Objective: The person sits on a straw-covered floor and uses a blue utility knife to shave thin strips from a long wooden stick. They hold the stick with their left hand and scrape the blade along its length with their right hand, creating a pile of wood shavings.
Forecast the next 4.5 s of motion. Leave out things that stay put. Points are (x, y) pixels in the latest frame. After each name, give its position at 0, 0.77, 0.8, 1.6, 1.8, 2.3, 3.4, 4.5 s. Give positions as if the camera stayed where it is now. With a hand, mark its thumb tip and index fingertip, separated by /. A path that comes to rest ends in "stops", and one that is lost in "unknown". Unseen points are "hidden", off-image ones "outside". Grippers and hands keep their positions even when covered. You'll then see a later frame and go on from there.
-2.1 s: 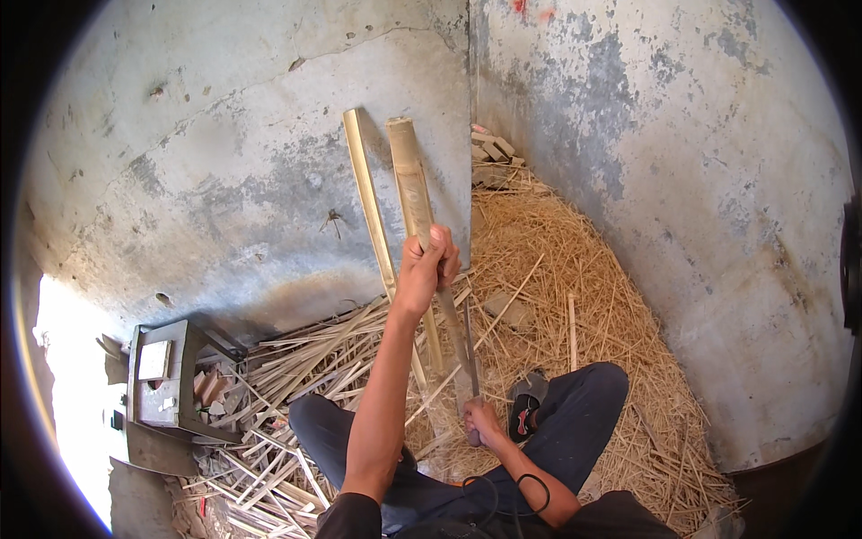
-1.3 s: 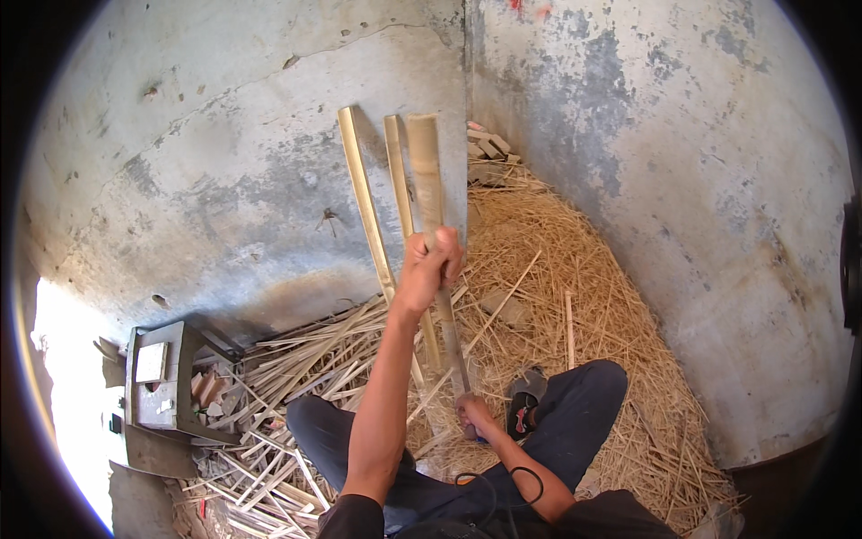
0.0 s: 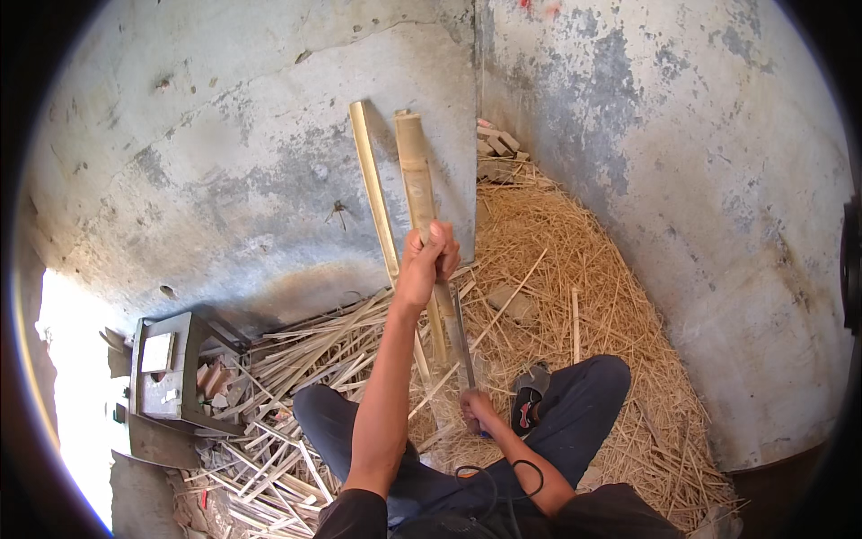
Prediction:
long split bamboo stick: (438, 274) (395, 286) (395, 284) (414, 276) (415, 276) (410, 282) stops
long steel machete: (466, 358) (462, 358) (464, 351) (483, 334) (466, 361) (470, 381) (462, 379) (469, 349)
left hand: (429, 219)/(437, 258) (372, 239)/(384, 275) (371, 234)/(383, 271) (395, 215)/(401, 254) (395, 213)/(401, 251) (387, 214)/(393, 253) (390, 220)/(400, 259) (390, 221)/(399, 261)

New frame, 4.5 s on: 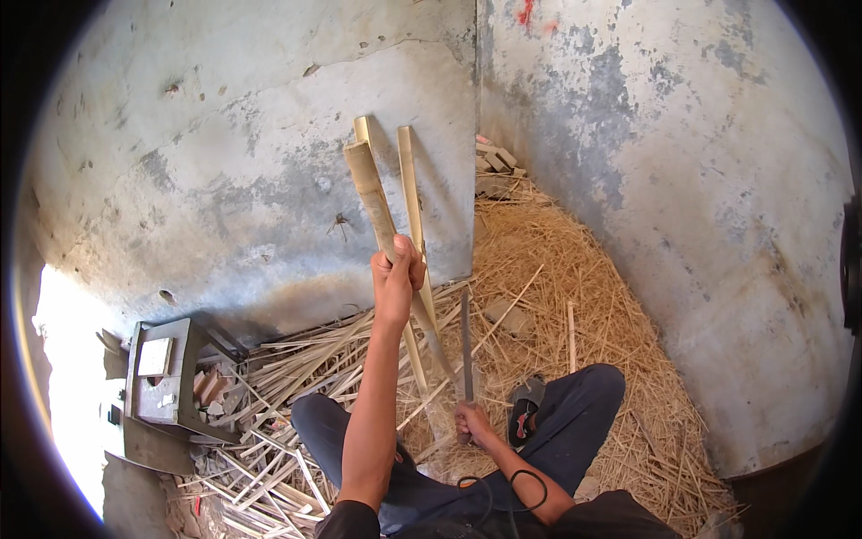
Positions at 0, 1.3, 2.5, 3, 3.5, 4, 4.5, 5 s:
long split bamboo stick: (414, 296) (431, 290) (440, 290) (431, 289) (439, 290) (434, 292) stops
long steel machete: (467, 361) (472, 387) (476, 394) (471, 392) (468, 380) (483, 364) (488, 355) (486, 369)
left hand: (396, 232)/(404, 271) (420, 230)/(421, 268) (439, 226)/(432, 268) (422, 216)/(422, 262) (435, 228)/(434, 271) (401, 238)/(427, 250) (386, 239)/(418, 268) (375, 233)/(416, 273)
right hand: (455, 409)/(462, 413) (460, 416)/(465, 421) (464, 418)/(470, 422) (458, 421)/(464, 426) (460, 413)/(466, 418) (467, 404)/(471, 409) stops

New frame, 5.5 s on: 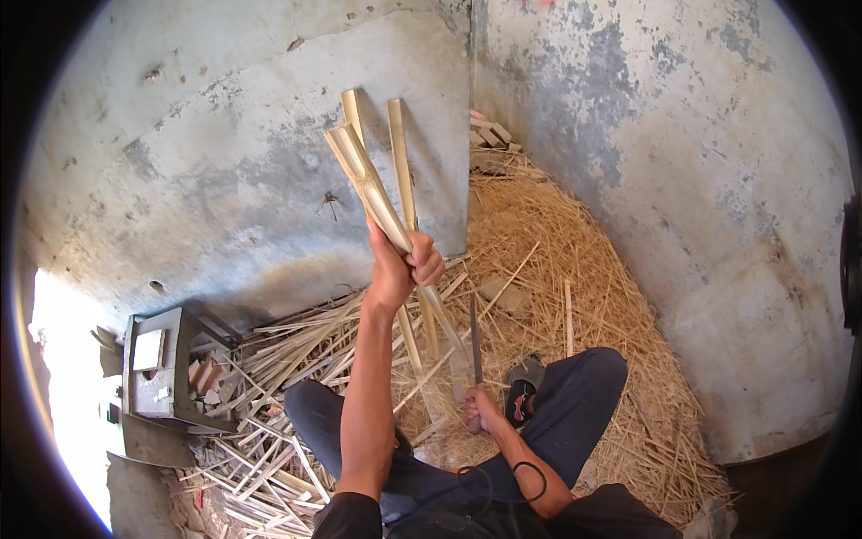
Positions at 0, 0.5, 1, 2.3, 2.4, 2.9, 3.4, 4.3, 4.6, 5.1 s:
long split bamboo stick: (422, 279) (420, 278) (416, 278) (406, 269) (406, 269) (324, 329) (302, 391) (326, 379) (347, 372) (350, 372)
long steel machete: (477, 361) (480, 358) (469, 356) (466, 325) (465, 334) (472, 354) (471, 313) (464, 374) (463, 386) (458, 392)
left hand: (357, 216)/(400, 264) (352, 217)/(400, 265) (349, 218)/(392, 264) (342, 214)/(390, 256) (346, 215)/(392, 254) (191, 323)/(243, 326) (131, 459)/(158, 448) (157, 491)/(176, 482) (168, 485)/(183, 479) (171, 486)/(186, 479)
right hand: (466, 391)/(469, 396) (469, 397)/(474, 401) (466, 401)/(473, 404) (467, 383)/(471, 387) (462, 389)/(467, 393) (454, 387)/(457, 387) (480, 363)/(485, 359) (466, 382)/(467, 388) (455, 413)/(466, 411) (471, 440)/(477, 434)

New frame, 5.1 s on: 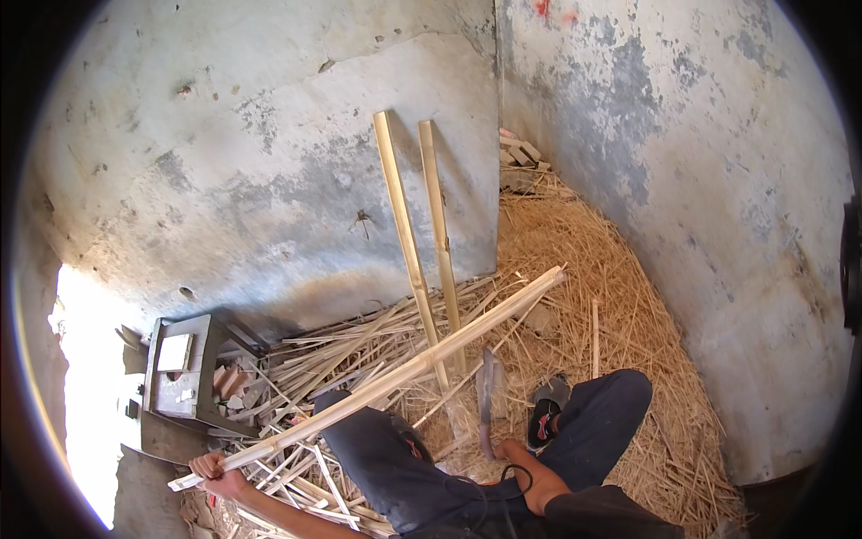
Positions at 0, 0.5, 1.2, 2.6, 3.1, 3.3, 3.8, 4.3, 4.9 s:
long split bamboo stick: (377, 385) (379, 376) (413, 355) (510, 349) (504, 349) (499, 353) (500, 358) (483, 372) (474, 375)
blue utility knife: hidden hidden (510, 338) (563, 330) (552, 326) (548, 352) (532, 369) (545, 344) (510, 378)
left hand: (186, 481)/(203, 476) (193, 480)/(211, 478) (241, 448)/(259, 443) (474, 402)/(471, 388) (493, 393)/(489, 381) (490, 398)/(486, 389) (490, 399)/(480, 406) (472, 410)/(470, 418) (463, 408)/(465, 425)
right hand: (493, 457)/(500, 451) (499, 421)/(503, 419) (520, 300)/(503, 288) (551, 306)/(532, 289) (538, 331)/(525, 319) (536, 363)/(536, 341) (504, 384)/(522, 360) (531, 333)/(548, 320) (496, 392)/(507, 368)

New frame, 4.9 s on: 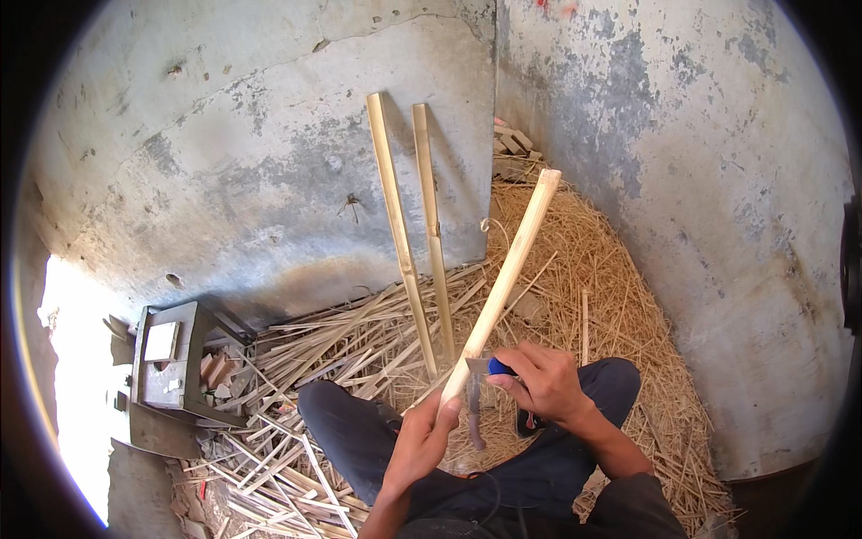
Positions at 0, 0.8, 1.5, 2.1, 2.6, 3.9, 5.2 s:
long split bamboo stick: (466, 364) (460, 368) (445, 441) (447, 400) (461, 399) (463, 368) (432, 419)
blue utility knife: (509, 367) (504, 361) (618, 212) (563, 296) (576, 289) (506, 360) (531, 274)
left hand: (455, 397)/(457, 414) (451, 399)/(453, 419) (436, 452)/(437, 461) (451, 415)/(450, 424) (444, 410)/(467, 410) (460, 392)/(455, 367) (430, 432)/(430, 418)
right hand: (490, 381)/(501, 356) (481, 373)/(490, 357) (601, 204)/(602, 212) (550, 273)/(534, 264) (559, 275)/(549, 261) (487, 370)/(492, 347) (516, 276)/(523, 263)

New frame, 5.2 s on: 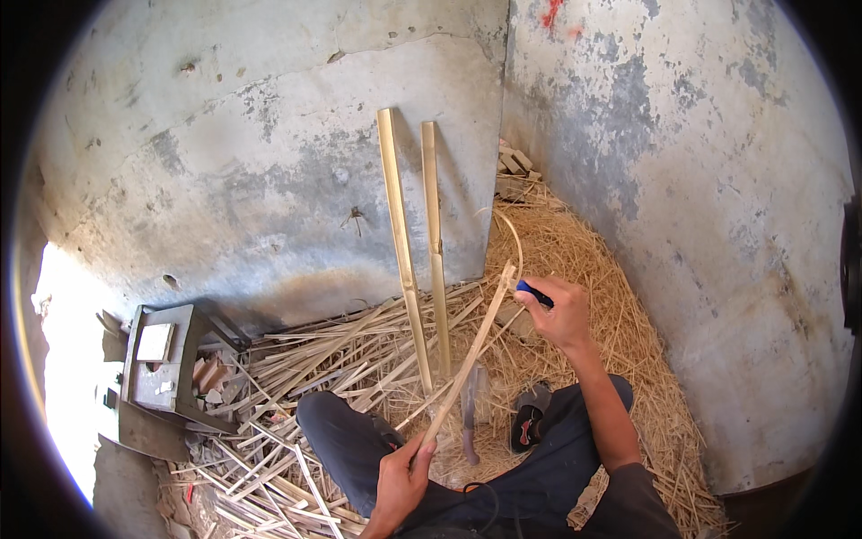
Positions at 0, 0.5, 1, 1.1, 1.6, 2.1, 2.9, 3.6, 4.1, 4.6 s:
long split bamboo stick: (432, 431) (415, 442) (443, 421) (443, 421) (442, 425) (430, 421) (457, 391) (457, 393) (458, 391) (455, 404)
blue utility knife: (533, 292) (607, 262) (558, 280) (555, 277) (547, 276) (564, 270) (510, 374) (503, 370) (492, 383) (537, 322)
left hand: (431, 444)/(430, 431) (408, 460)/(414, 452) (438, 438)/(439, 427) (440, 438)/(438, 425) (443, 438)/(436, 423) (424, 430)/(443, 433) (446, 406)/(464, 416) (454, 407)/(454, 414) (456, 406)/(454, 411) (453, 417)/(448, 426)
right hand: (519, 294)/(526, 281) (585, 252)/(589, 248) (530, 275)/(539, 262) (533, 274)/(542, 267) (528, 276)/(539, 275) (543, 281)/(546, 279) (496, 389)/(495, 354) (487, 384)/(496, 361) (477, 395)/(485, 372) (531, 332)/(537, 319)

